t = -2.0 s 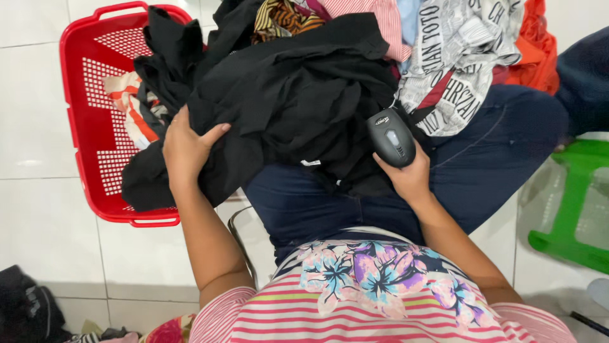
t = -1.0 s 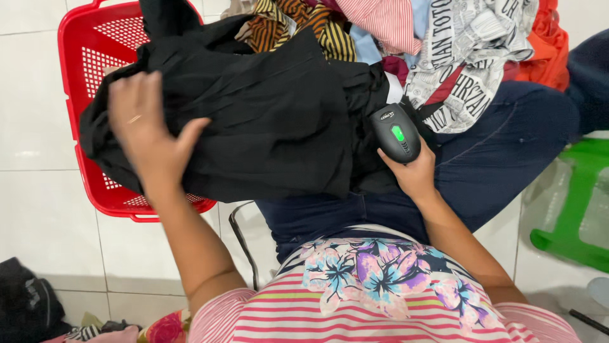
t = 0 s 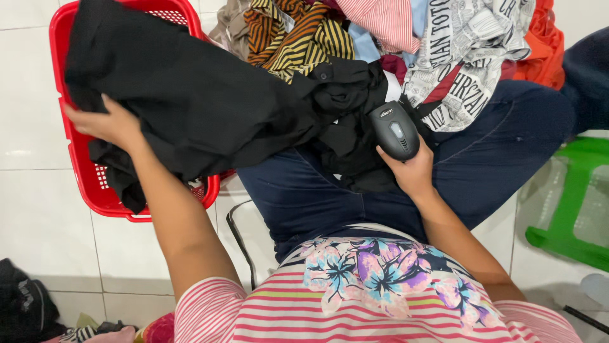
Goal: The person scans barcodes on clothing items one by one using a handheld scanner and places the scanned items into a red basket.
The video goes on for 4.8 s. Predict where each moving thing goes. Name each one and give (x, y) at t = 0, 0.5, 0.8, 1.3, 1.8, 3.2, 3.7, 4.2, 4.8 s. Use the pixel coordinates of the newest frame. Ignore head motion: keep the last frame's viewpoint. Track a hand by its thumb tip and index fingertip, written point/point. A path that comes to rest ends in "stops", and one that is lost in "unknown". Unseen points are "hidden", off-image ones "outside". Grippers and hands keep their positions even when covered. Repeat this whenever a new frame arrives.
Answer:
black handheld barcode scanner: (394, 131) (393, 129) (393, 131) (396, 130) (402, 129) (410, 120) stops
black garment: (181, 95) (184, 87) (143, 79) (171, 88) stops
orange and yellow striped garment: (295, 40) (295, 40) (295, 40) (295, 40) (306, 3) hidden hidden hidden (332, 32)
black garment with buttons: (343, 86) (343, 86) (343, 86) (343, 86) (345, 66) hidden (414, 53) stops
left hand: (97, 92)/(53, 97) (226, 118)/(215, 107) (124, 114)/(96, 79) (189, 66)/(188, 39) (295, 58)/(300, 50) unknown
right hand: (382, 153)/(399, 131) (378, 152)/(398, 134) (377, 152)/(398, 133) (382, 152)/(398, 133) (386, 150)/(403, 133) (391, 145)/(400, 142) (390, 144)/(401, 142) (393, 144)/(397, 145) (392, 142)/(395, 144)

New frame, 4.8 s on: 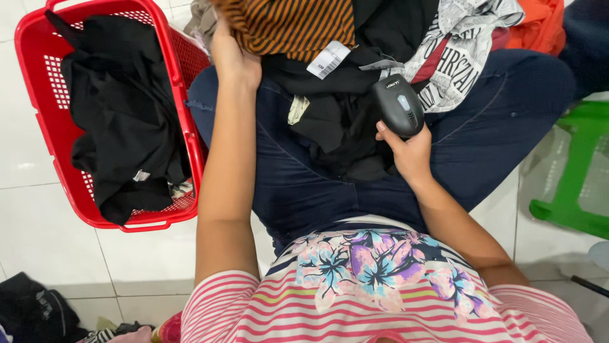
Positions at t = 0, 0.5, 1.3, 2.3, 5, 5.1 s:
black handheld barcode scanner: (399, 105) (397, 105) (358, 148) (360, 152) (351, 118) (351, 118)
orange and yellow striped garment: (290, 24) (291, 23) (290, 27) (285, 33) (99, 86) (88, 116)
left hand: outside (335, 66)/(325, 44) (328, 67)/(343, 49) (321, 63)/(340, 62) (75, 123)/(55, 117) (48, 177)/(50, 141)
right hand: (381, 129)/(384, 131) (379, 130)/(384, 130) (351, 183)/(364, 154) (353, 188)/(366, 159) (349, 148)/(358, 133) (349, 148)/(358, 133)

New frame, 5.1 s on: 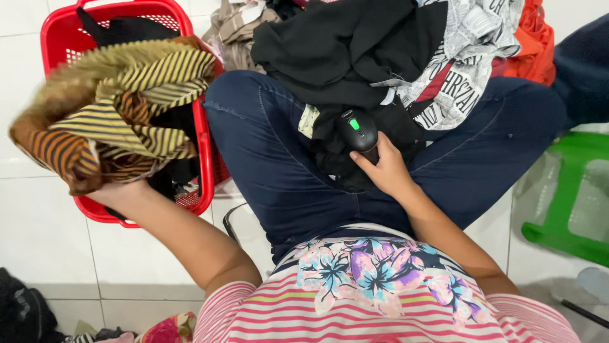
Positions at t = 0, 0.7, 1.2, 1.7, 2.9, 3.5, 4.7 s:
black handheld barcode scanner: (358, 131) (357, 132) (360, 135) (373, 149) (376, 155) (358, 141) (357, 139)
orange and yellow striped garment: (109, 110) (127, 110) (119, 121) stops
black garment with buttons: (347, 50) (347, 50) (341, 40) (357, 57) (355, 57) (316, 61) (212, 115)
left hand: (62, 165)/(68, 131) (186, 116)/(160, 104) (394, 86)/(393, 74) (327, 40)/(332, 44) (325, 43)/(331, 46) (240, 44)/(251, 29) (289, 93)/(257, 43)
right hand: (355, 159)/(364, 146) (354, 161)/(363, 146) (355, 161)/(364, 147) (362, 174)/(374, 159) (365, 182)/(376, 169) (357, 168)/(366, 156) (356, 167)/(364, 152)

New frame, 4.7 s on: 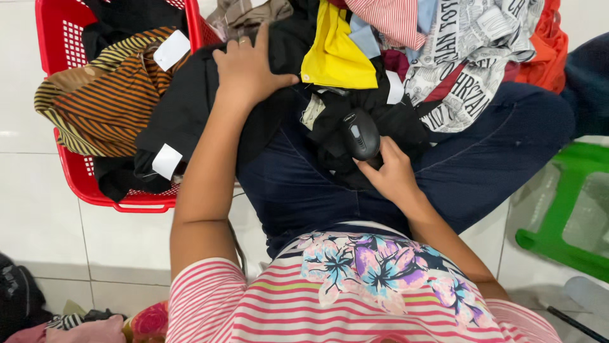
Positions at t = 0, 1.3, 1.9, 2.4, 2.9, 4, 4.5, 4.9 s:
black garment with buttons: (214, 100) (157, 104) (174, 66) (171, 71) (112, 80) (142, 56) stops
pink striped shirt: (388, 19) (388, 19) (388, 19) (388, 19) (388, 19) (388, 19) (411, 11) (377, 49)
left hand: (296, 82)/(265, 27) (53, 77)/(71, 71) (295, 60)/(274, 38) outside/(252, 7) outside outside (355, 6)/outside (367, 109)/(364, 101)

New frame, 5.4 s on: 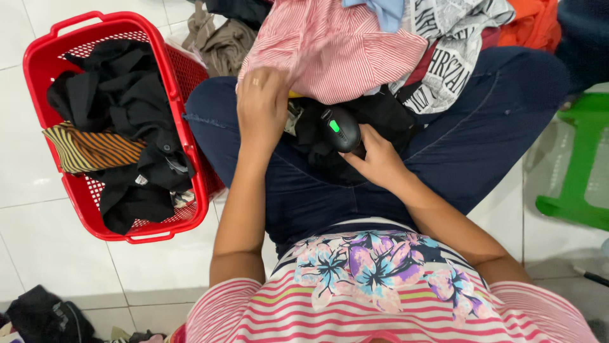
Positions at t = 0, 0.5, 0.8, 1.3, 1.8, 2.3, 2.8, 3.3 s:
black handheld barcode scanner: (341, 130) (344, 137) (344, 141) (338, 172) (339, 167) (343, 166) (345, 165) (340, 149)
pink striped shirt: (331, 52) (317, 69) (320, 70) (328, 74) (326, 74) (326, 73) (326, 73) (326, 62)
left hand: (286, 90)/(287, 89) (263, 129)/(273, 125) (273, 105)/(266, 99) (255, 111)/(257, 113) (256, 111)/(258, 116) (257, 112)/(260, 116) (258, 112)/(260, 116) (315, 124)/(310, 79)
right hand: (343, 157)/(349, 137) (343, 159)/(352, 140) (344, 162)/(353, 145) (339, 201)/(347, 180) (342, 196)/(345, 171) (342, 198)/(350, 180) (345, 194)/(352, 186) (344, 179)/(352, 162)

